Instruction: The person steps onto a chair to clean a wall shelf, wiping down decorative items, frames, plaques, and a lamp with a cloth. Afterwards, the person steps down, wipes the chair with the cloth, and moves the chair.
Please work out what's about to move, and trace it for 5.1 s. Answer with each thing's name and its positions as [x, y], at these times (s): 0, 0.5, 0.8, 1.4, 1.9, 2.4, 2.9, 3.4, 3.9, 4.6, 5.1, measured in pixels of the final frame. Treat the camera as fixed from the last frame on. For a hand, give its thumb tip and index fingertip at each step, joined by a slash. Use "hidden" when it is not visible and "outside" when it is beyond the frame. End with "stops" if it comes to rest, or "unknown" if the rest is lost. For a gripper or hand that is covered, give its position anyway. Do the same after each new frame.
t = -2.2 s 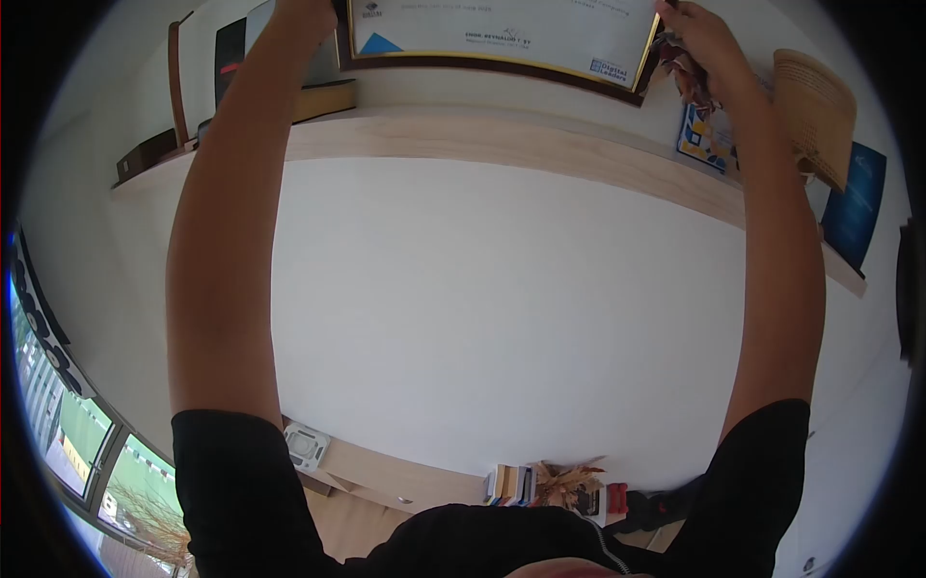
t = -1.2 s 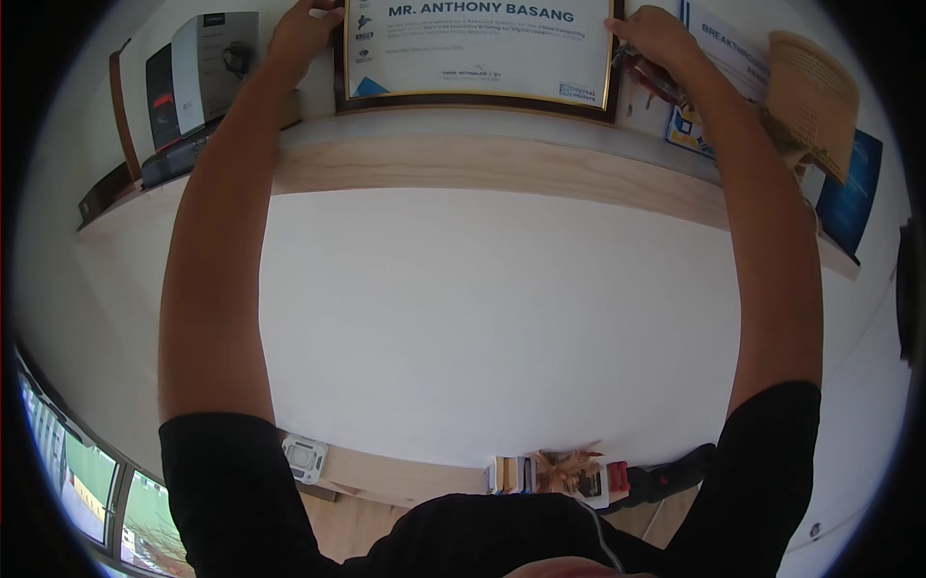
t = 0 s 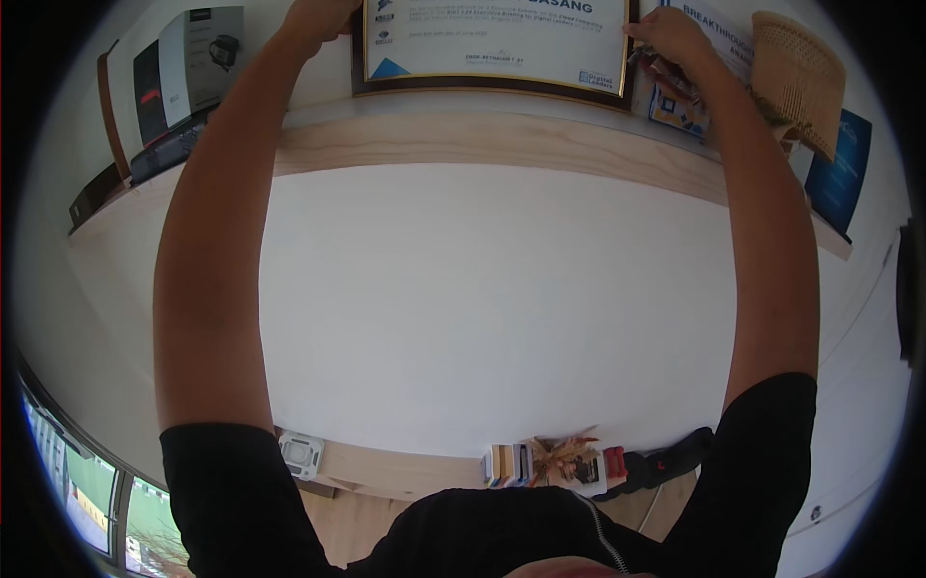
dark-framed certificate: [495, 29] [523, 6] stops
patterned cleaning cloth: [668, 79] [670, 52] [660, 38] outside outside [553, 7] [492, 45] [331, 79] [329, 86] [367, 70] [553, 130]
white charger box: [203, 61] [218, 66] [208, 79] [303, 37] outside outside [378, 36] [272, 82] [263, 90] [277, 64] [269, 52]
black box with red graphic: [149, 94] [149, 94] [149, 94] [157, 103] [163, 111] [298, 61] [301, 72] hidden hidden [338, 33] [338, 33]
left hand: outside/[344, 7] outside [201, 39]/[146, 43] outside [171, 62]/[111, 61] [316, 35]/outside [284, 15]/outside [213, 39]/[214, 22] [236, 81]/[237, 67] [242, 65]/[219, 35] [489, 4]/outside
right hand: [631, 33]/[653, 43] outside outside outside outside outside outside [258, 45]/[287, 57] [267, 59]/[290, 73] [282, 32]/[337, 16] [498, 86]/[513, 102]

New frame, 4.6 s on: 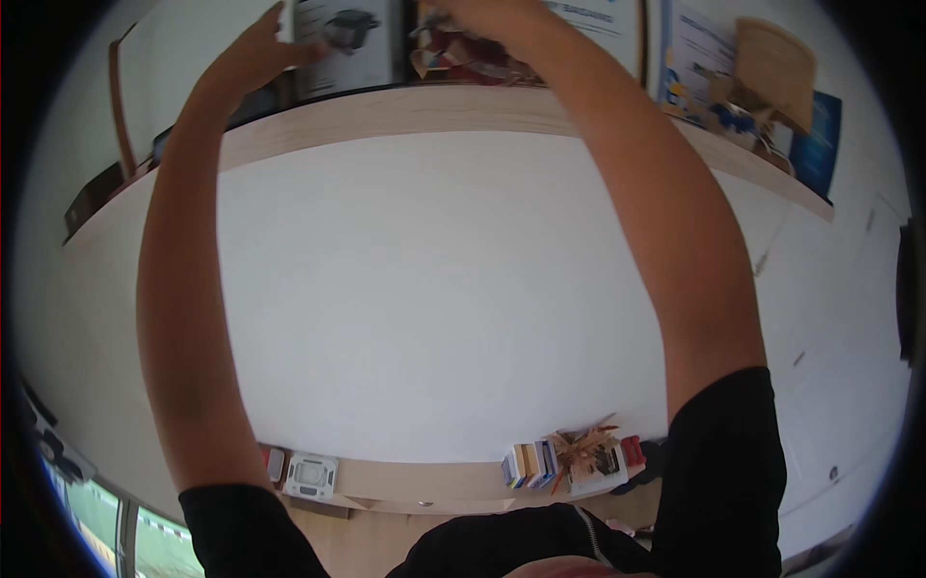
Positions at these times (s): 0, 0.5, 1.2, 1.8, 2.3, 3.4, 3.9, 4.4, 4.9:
patterned cleaning cloth: [466, 55] [603, 121] [669, 143] [644, 130] [738, 158] [730, 142] [825, 302] [778, 502] [750, 534]
burlap-wrapped potted plant: [741, 113] [741, 113] [739, 108] [723, 13] [680, 17] [684, 59] [799, 190] [772, 410] [762, 451]
left hand: [311, 40]/[279, 11] [589, 18]/outside [751, 143]/[709, 73] [754, 22]/outside [710, 53]/outside [710, 94]/[624, 5] [818, 243]/[762, 128] [763, 439]/[773, 379] [749, 474]/[768, 412]
right hand: [399, 3]/[433, 4] [565, 83]/[570, 97] [622, 111]/[628, 101] [627, 89]/[612, 92] [718, 124]/[720, 132] [717, 131]/[718, 134] [819, 282]/[808, 286] [789, 482]/[793, 467] [759, 514]/[770, 500]

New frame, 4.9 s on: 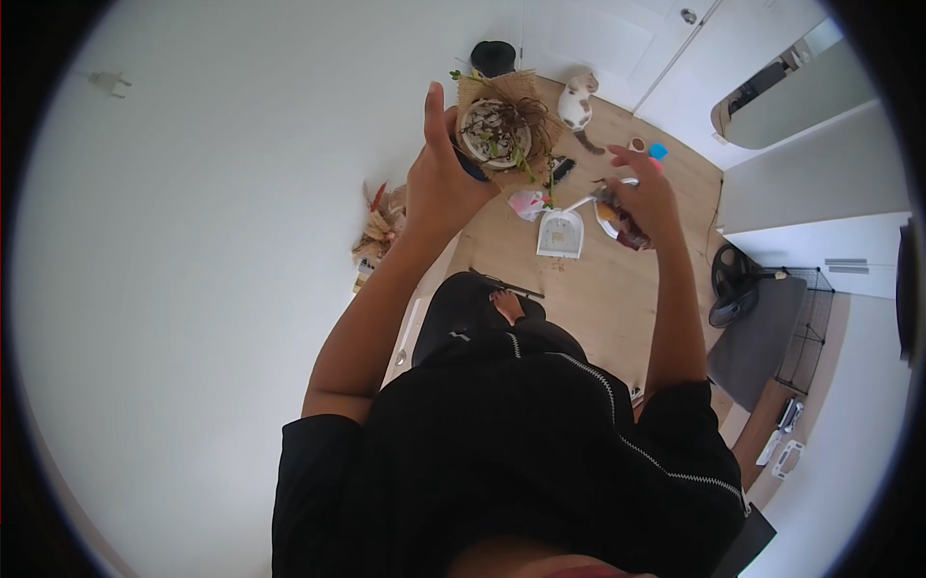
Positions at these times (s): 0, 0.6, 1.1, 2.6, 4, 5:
patterned cleaning cloth: [622, 220] [586, 247] [576, 236] [599, 208] [228, 206] hidden
burlap-wrapped potted plant: [501, 130] [573, 169] [575, 173] [525, 133] hidden hidden
left hand: [516, 177]/[430, 89] [585, 214]/[531, 114] [560, 159]/[539, 139] [575, 215]/[489, 118] unknown
right hand: [610, 184]/[612, 150] [562, 212]/[591, 161] [565, 221]/[571, 182] [589, 195]/[541, 143] [123, 159]/[156, 98] unknown

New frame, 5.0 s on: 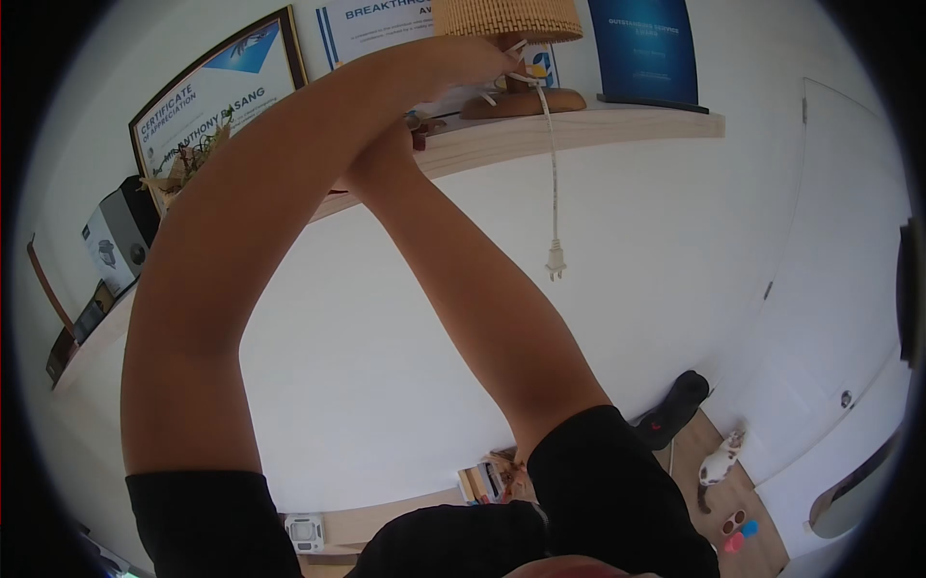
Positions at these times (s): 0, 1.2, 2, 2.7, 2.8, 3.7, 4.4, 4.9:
patterned cleaning cloth: [417, 133] hidden [469, 121] [602, 123] [647, 104] [546, 133] [530, 145] [537, 155]
table lamp with woven shade: [509, 32] hidden outside outside [530, 6] [380, 75] [357, 70] [354, 39]
blue award plaque: [645, 46] [645, 46] [645, 46] [645, 46] [645, 46] [645, 46] [645, 46] [644, 65]

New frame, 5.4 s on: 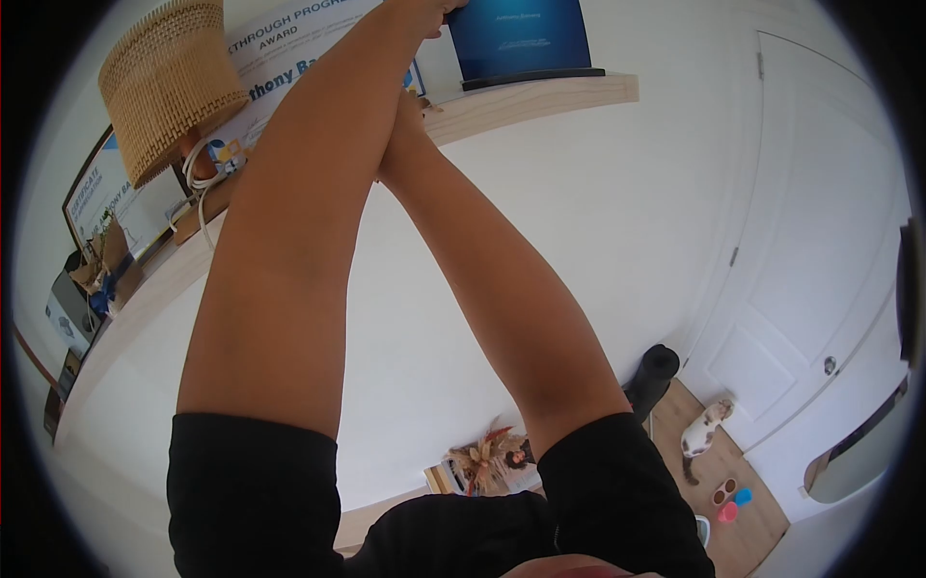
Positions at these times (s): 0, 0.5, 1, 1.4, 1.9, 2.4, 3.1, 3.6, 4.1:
patterned cleaning cloth: [424, 107] [424, 105] [389, 170] [535, 85] [501, 73] [694, 73] [670, 54] [626, 73] [414, 119]
blue award plaque: [521, 35] [522, 37] outside outside outside [454, 8] [479, 8] [466, 4] outside
left hand: outside/[457, 6] outside/[473, 0] outside outside outside outside outside outside outside
right hand: [327, 132]/[341, 115] [331, 131]/[342, 118] [321, 118]/[345, 112] [522, 70]/[518, 82] [484, 57]/[474, 63] [647, 71]/[655, 72] [630, 36]/[636, 36] [616, 57]/[626, 61] [400, 101]/[377, 108]

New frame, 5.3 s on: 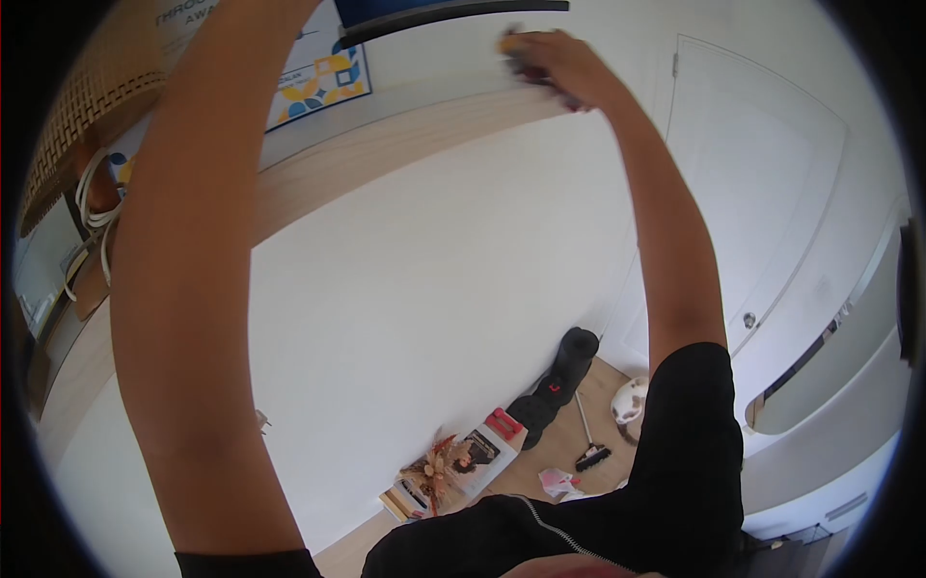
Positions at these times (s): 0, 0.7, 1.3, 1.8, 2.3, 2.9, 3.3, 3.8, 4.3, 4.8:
patterned cleaning cloth: [538, 69] [759, 265] [617, 461] [709, 506] [690, 516] [663, 528] [645, 499] [608, 491] [634, 496] [676, 490]
blue award plaque: [441, 12] [616, 104] [715, 400] [677, 446] [654, 472] [653, 468] [660, 436] [653, 440] [649, 438] [645, 453]
left hand: outside outside [687, 369]/[683, 349] [655, 429]/[654, 417] [624, 445]/[638, 421] [619, 455]/[629, 429] [632, 433]/[629, 424] [616, 443]/[615, 435] [610, 445]/[609, 432] [607, 453]/[606, 442]
right hand: [512, 75]/[485, 62] [785, 258]/[791, 218] [629, 464]/[617, 449] [717, 508]/[716, 490] [651, 471]/[643, 452] [655, 516]/[647, 506] [646, 510]/[635, 501] [615, 505]/[607, 490] [626, 514]/[616, 500] [678, 495]/[671, 479]

